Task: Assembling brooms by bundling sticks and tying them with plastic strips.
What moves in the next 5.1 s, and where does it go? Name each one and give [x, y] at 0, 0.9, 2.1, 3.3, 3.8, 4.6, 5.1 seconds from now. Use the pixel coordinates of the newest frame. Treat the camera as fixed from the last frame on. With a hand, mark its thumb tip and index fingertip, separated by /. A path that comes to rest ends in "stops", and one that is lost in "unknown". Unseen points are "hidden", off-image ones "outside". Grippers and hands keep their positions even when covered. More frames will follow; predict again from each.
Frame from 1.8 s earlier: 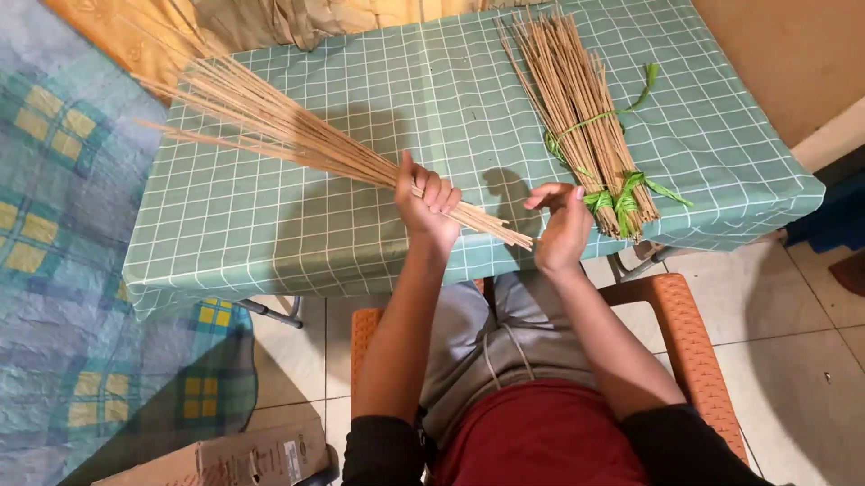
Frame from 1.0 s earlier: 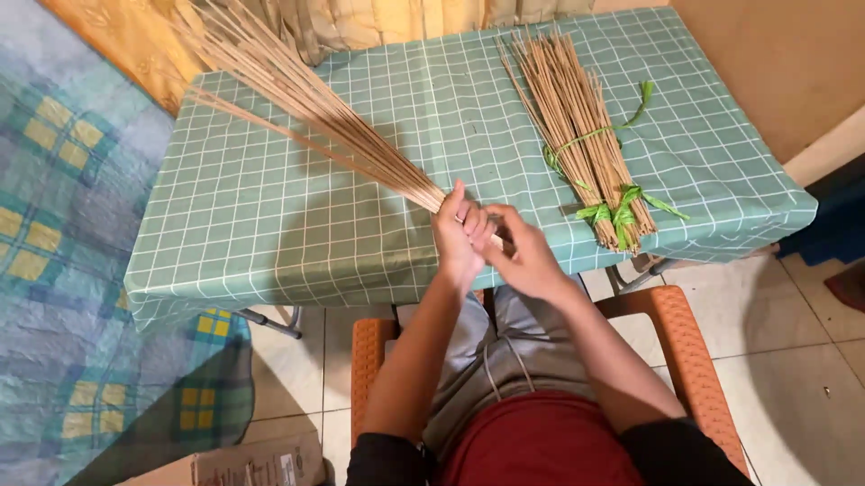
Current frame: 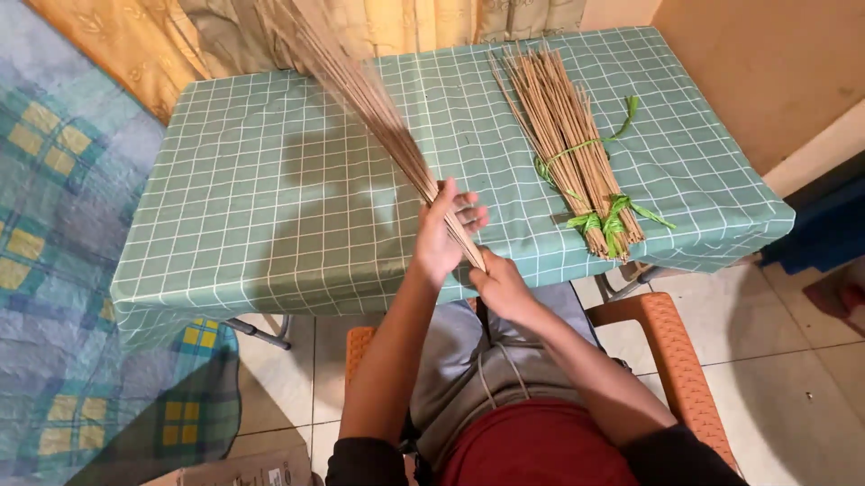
bundle of long thin sticks: [389, 132] [393, 138] [397, 162] [396, 169] [400, 166] [399, 161] [401, 154]
left hand: [451, 180]/[457, 195] [437, 161]/[444, 181] [425, 192]/[435, 219] stops
right hand: [475, 272]/[473, 276] [471, 293]/[466, 266] [583, 319]/[602, 279] unknown

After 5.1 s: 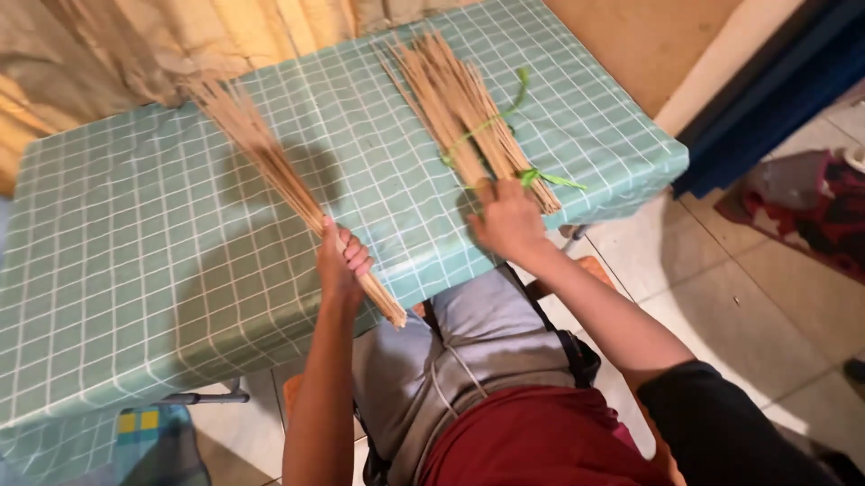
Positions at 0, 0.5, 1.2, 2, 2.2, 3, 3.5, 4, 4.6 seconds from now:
bundle of long thin sticks: [286, 184] [286, 190] [284, 193] [286, 189] [295, 189] [310, 185] [329, 184] [220, 200] [226, 197]
green plastic strip: [487, 123] [487, 123] [453, 102] [495, 84] [486, 43] [353, 199] [377, 231] [380, 219] [360, 234]
stick bundle tied with green strip: [446, 135] [431, 147] stops
left hand: [323, 216]/[343, 241] [319, 221]/[341, 241] [321, 222]/[343, 243] [327, 222]/[344, 246] [324, 220]/[346, 244] [356, 226]/[376, 239] [362, 235]/[364, 254] [296, 227]/[301, 249] [309, 228]/[315, 230]
right hand: [472, 220]/[484, 187] [533, 167]/[529, 155] [511, 129]/[513, 128] outside outside [375, 234]/[363, 198] [431, 202]/[413, 180] [496, 147]/[510, 143] [468, 171]/[449, 163]

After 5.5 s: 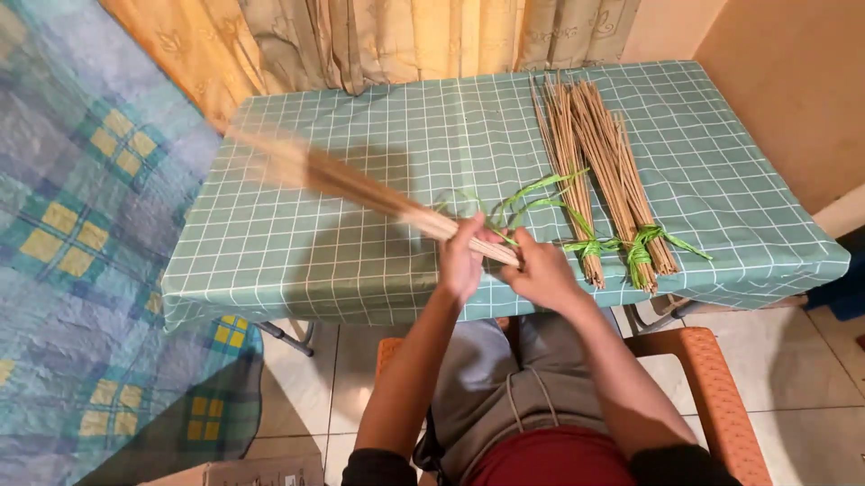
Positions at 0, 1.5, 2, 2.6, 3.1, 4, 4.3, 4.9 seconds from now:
bundle of long thin sticks: [376, 197] [391, 243] [387, 241] [403, 216] [397, 229] [372, 249] [368, 250] [379, 259]
green plastic strip: [511, 203] [523, 209] [518, 217] [499, 245] [545, 228] [493, 276] [494, 288] [494, 295]
left hand: [481, 212]/[482, 228] [456, 231]/[478, 238] [444, 232]/[470, 239] [499, 265]/[501, 275] [482, 250]/[504, 242] [458, 229]/[474, 234] [467, 225]/[477, 227] [483, 239]/[494, 241]
right hand: [504, 270]/[514, 252] [515, 249]/[512, 255] [553, 284]/[524, 266] [501, 264]/[490, 244] [536, 228]/[533, 220] [487, 259]/[496, 272] [493, 256]/[499, 265] [513, 238]/[517, 251]

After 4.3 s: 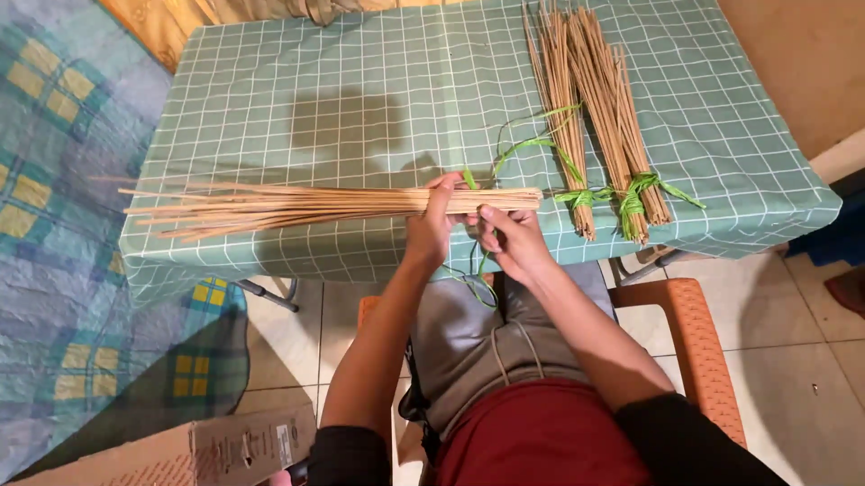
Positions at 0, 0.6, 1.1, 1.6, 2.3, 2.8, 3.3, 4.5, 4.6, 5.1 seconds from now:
bundle of long thin sticks: [345, 204] [358, 214] [368, 218] [341, 179] [321, 197] [311, 197] [317, 210] [363, 221] [335, 228] [329, 213]
green plastic strip: [482, 243] [483, 250] [487, 248] [492, 212] [487, 211] [474, 207] [458, 193] [504, 214] [488, 197] [495, 210]
left hand: [454, 174]/[465, 178] [471, 191]/[483, 193] [488, 198]/[495, 198] [486, 209]/[487, 212] [478, 214]/[482, 212] [465, 198]/[468, 203] [431, 184]/[437, 183] [480, 205]/[492, 203] [465, 189]/[478, 187] [480, 196]/[487, 193]
right hand: [482, 209]/[488, 218] [503, 189]/[508, 203] [498, 195]/[502, 204] [504, 210]/[510, 222] [509, 217]/[512, 224] [503, 240]/[492, 240] [502, 251]/[482, 240] [516, 217]/[507, 217] [503, 258]/[494, 255] [505, 258]/[516, 257]

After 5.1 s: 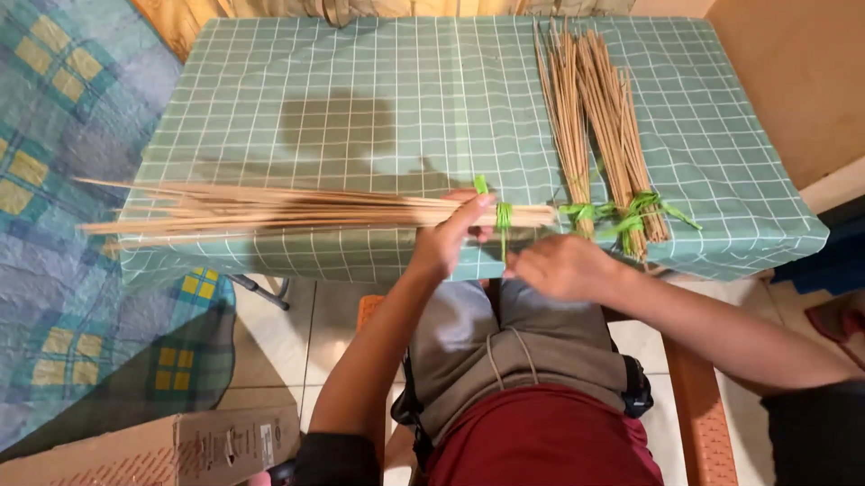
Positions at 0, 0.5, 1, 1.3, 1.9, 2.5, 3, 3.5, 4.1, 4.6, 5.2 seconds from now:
bundle of long thin sticks: [338, 209] [325, 219] [328, 194] [340, 203] [337, 214] [321, 225] [338, 185] [333, 227] [327, 234] [331, 228] [324, 223]
left hand: [489, 202]/[495, 200] [486, 209]/[491, 207] [482, 197]/[488, 200] [495, 220]/[500, 220] [489, 212]/[492, 222] [481, 201]/[475, 196] [486, 206]/[478, 203] [489, 209]/[491, 192] [495, 216]/[496, 209] stops
right hand: [511, 264]/[521, 264] [513, 270]/[518, 278] [507, 285]/[507, 289] [523, 244]/[512, 227] [526, 236]/[517, 226] [508, 207]/[505, 207] [505, 221]/[505, 215] [511, 218]/[504, 214] [509, 217]/[510, 211] [504, 225]/[500, 217] [505, 220]/[510, 219]

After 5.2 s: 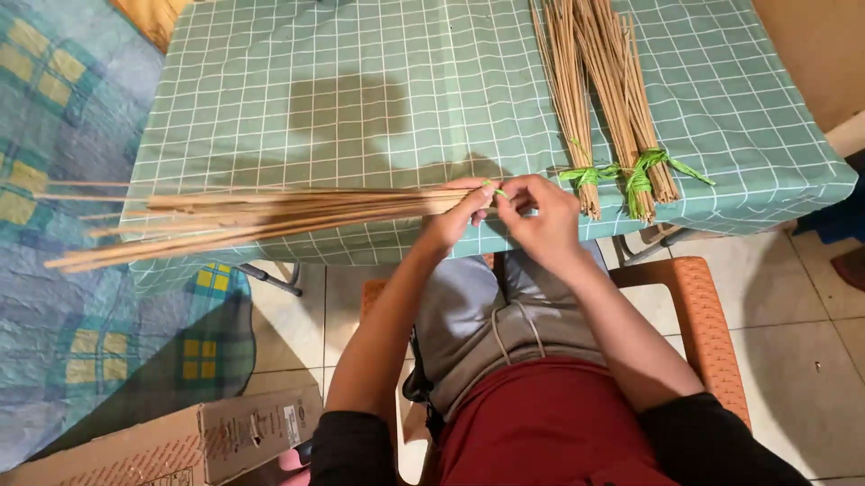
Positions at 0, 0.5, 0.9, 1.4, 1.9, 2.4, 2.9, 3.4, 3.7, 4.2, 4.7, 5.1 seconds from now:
bundle of long thin sticks: [318, 211] [323, 246] [320, 246] [321, 238] [320, 209] [313, 189] [315, 202] [315, 196] [306, 194] [304, 242] stops
green plastic strip: [495, 190] [501, 195] [505, 195] [511, 204] [499, 208] [487, 192] [492, 192] [487, 200] [496, 202] [509, 195] [504, 189] hidden
left hand: [491, 188]/[494, 185] [501, 197]/[507, 191] [500, 197]/[505, 191] [501, 202]/[505, 196] [498, 193]/[499, 193] [470, 180]/[474, 183] [480, 180]/[483, 182] [487, 183]/[488, 186] [489, 185]/[488, 189] [503, 194]/[504, 188] stops
right hand: [502, 194]/[506, 192] [506, 193]/[502, 176] [504, 193]/[502, 182] [508, 203]/[509, 200] [510, 212]/[513, 214] [498, 196]/[501, 187] [496, 196]/[494, 174] [507, 193]/[491, 193] [496, 201]/[492, 198] [509, 199]/[504, 191] [504, 188]/[501, 183] [509, 197]/[509, 190]

